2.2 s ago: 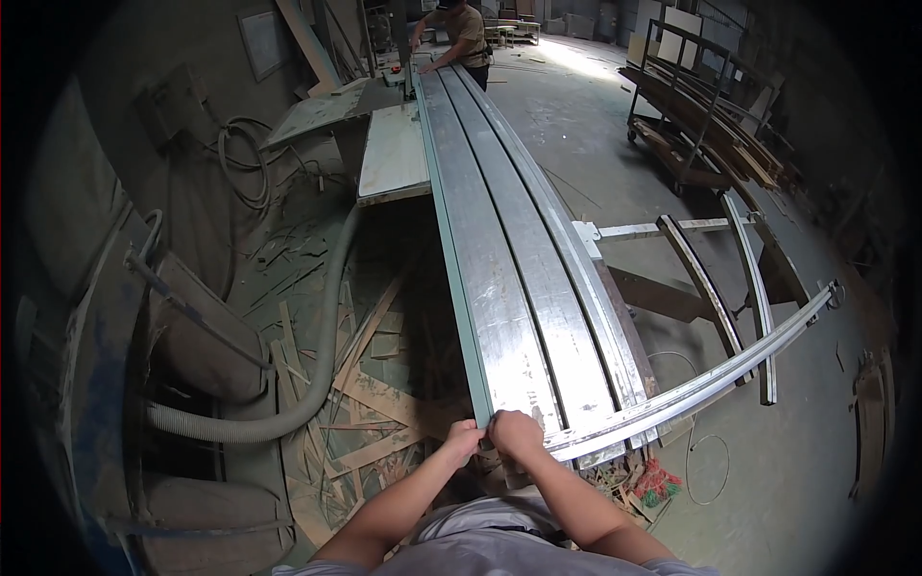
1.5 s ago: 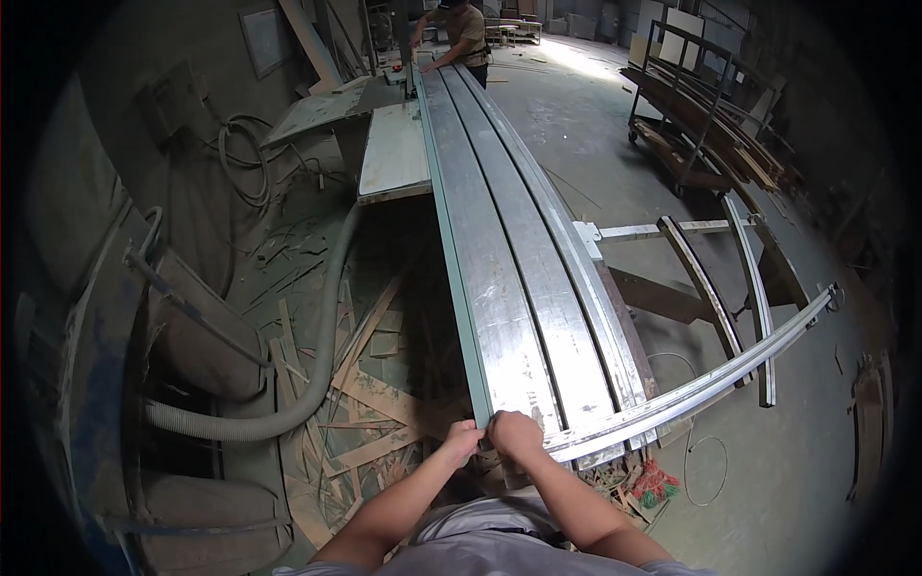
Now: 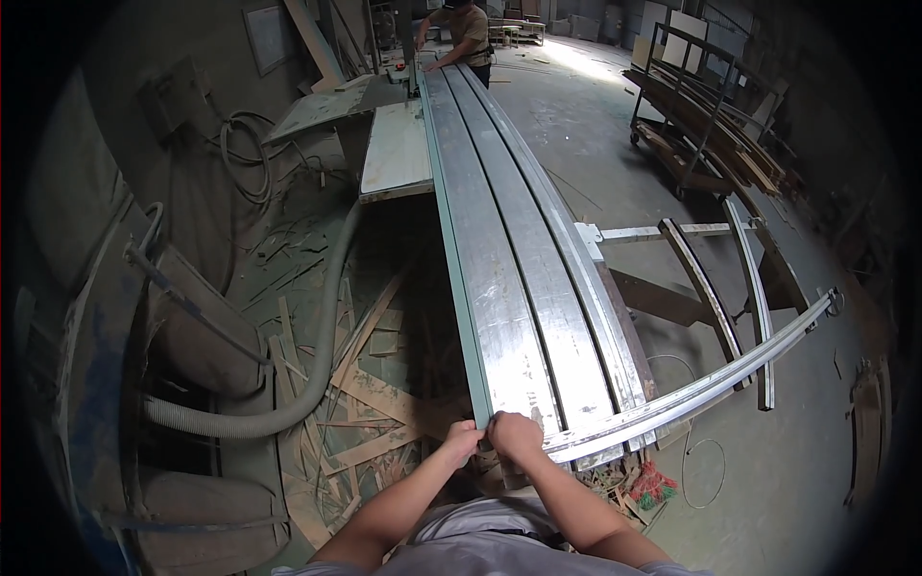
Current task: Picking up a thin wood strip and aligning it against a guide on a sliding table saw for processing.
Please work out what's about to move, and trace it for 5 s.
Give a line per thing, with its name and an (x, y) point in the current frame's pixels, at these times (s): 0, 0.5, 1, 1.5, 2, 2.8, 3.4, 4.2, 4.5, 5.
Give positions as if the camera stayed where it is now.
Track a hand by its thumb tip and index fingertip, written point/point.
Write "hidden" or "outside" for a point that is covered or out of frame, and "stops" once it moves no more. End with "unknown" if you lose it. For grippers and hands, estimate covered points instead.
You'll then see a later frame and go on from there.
left hand: (488, 428)/(488, 430) (488, 428)/(488, 430) (488, 431)/(488, 433) (489, 436)/(492, 435) (492, 435)/(494, 436) (492, 440)/(494, 441) (492, 442)/(493, 445) (490, 452)/(493, 450) (491, 455)/(494, 452) (492, 459)/(496, 456)
right hand: (496, 424)/(500, 429) (496, 423)/(500, 428) (496, 428)/(500, 431) (499, 432)/(502, 436) (500, 432)/(503, 437) (498, 435)/(503, 440) (499, 438)/(504, 443) (497, 446)/(502, 449) (498, 449)/(503, 451) (499, 454)/(504, 456)

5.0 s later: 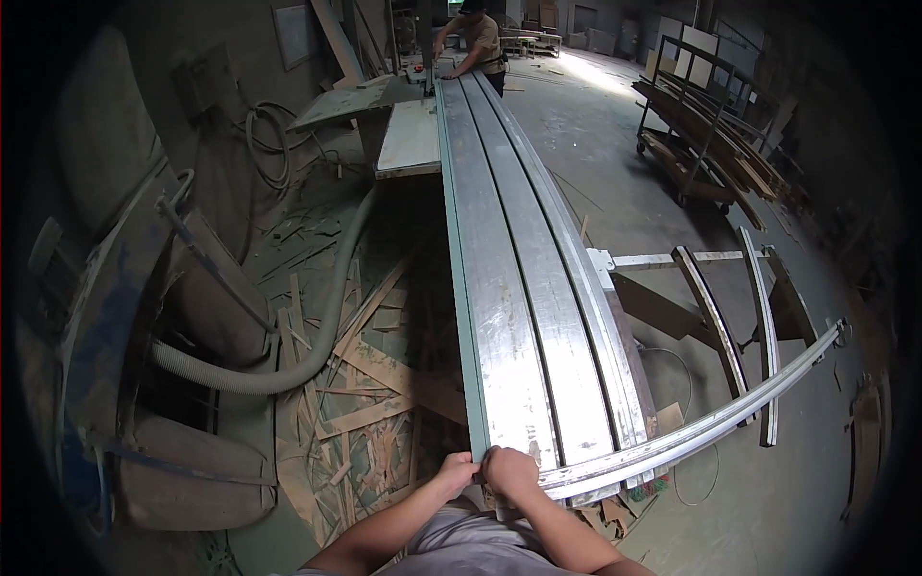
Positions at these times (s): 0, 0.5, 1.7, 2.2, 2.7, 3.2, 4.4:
long thin green wood strip: (458, 274) (459, 276) (454, 280) (451, 281) (452, 286) (451, 293) (398, 368)
aluminium sliding saw table: (533, 285) (535, 287) (533, 290) (533, 291) (534, 294) (530, 298) (538, 340)
left hand: (484, 464)/(488, 461) (486, 465)/(486, 466) (486, 475)/(489, 475) (489, 484)/(492, 484) (495, 492)/(498, 491) (500, 503)/(503, 502) outside
right hand: (492, 460)/(496, 463) (492, 465)/(496, 466) (495, 476)/(499, 477) (496, 486)/(501, 486) (501, 490)/(505, 492) (502, 501)/(509, 504) (482, 528)/(500, 524)

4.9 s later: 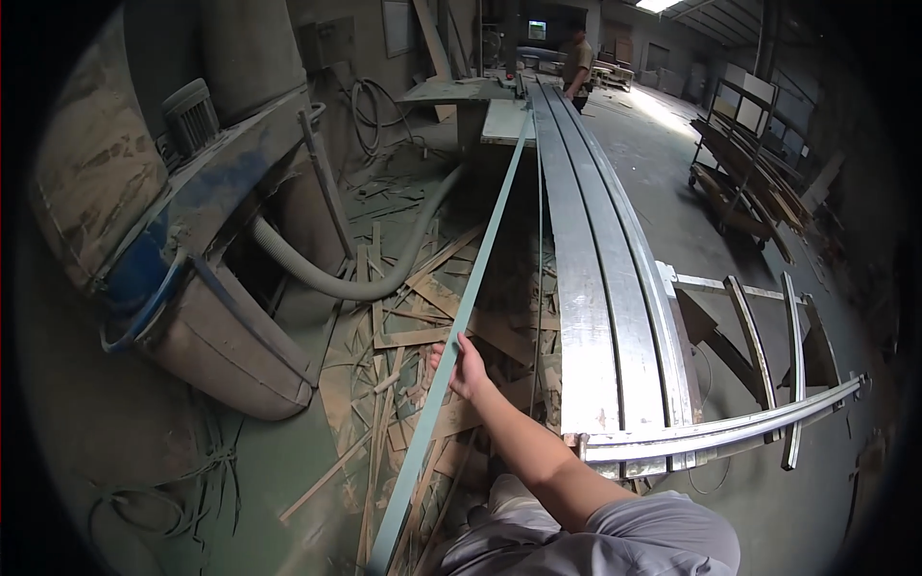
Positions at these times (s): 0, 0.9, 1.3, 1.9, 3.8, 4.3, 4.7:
long thin green wood strip: (451, 350) (473, 329) (496, 263) (797, 305) outside (794, 510) (809, 459)
left hand: outside outside outside (337, 567)/(328, 560) (727, 507)/(722, 503) (721, 470)/(715, 471) (818, 446)/(813, 451)
right hand: (459, 336)/(439, 346) (485, 306)/(463, 313) (504, 233)/(488, 228) unknown

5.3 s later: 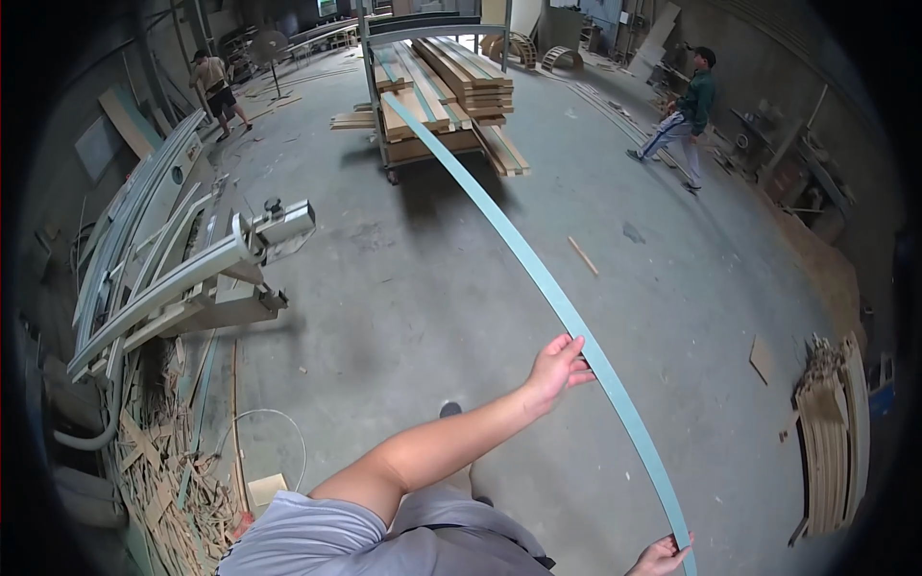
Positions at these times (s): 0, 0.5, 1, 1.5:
long thin green wood strip: (579, 334) (523, 196) (489, 139) (453, 104)
left hand: (580, 336)/(587, 345) (521, 184)/(525, 192) (486, 132)/(491, 137) (446, 98)/(450, 101)
right hand: (688, 547)/(685, 540) (644, 382)/(636, 380) (594, 258)/(586, 259) (528, 176)/(521, 179)

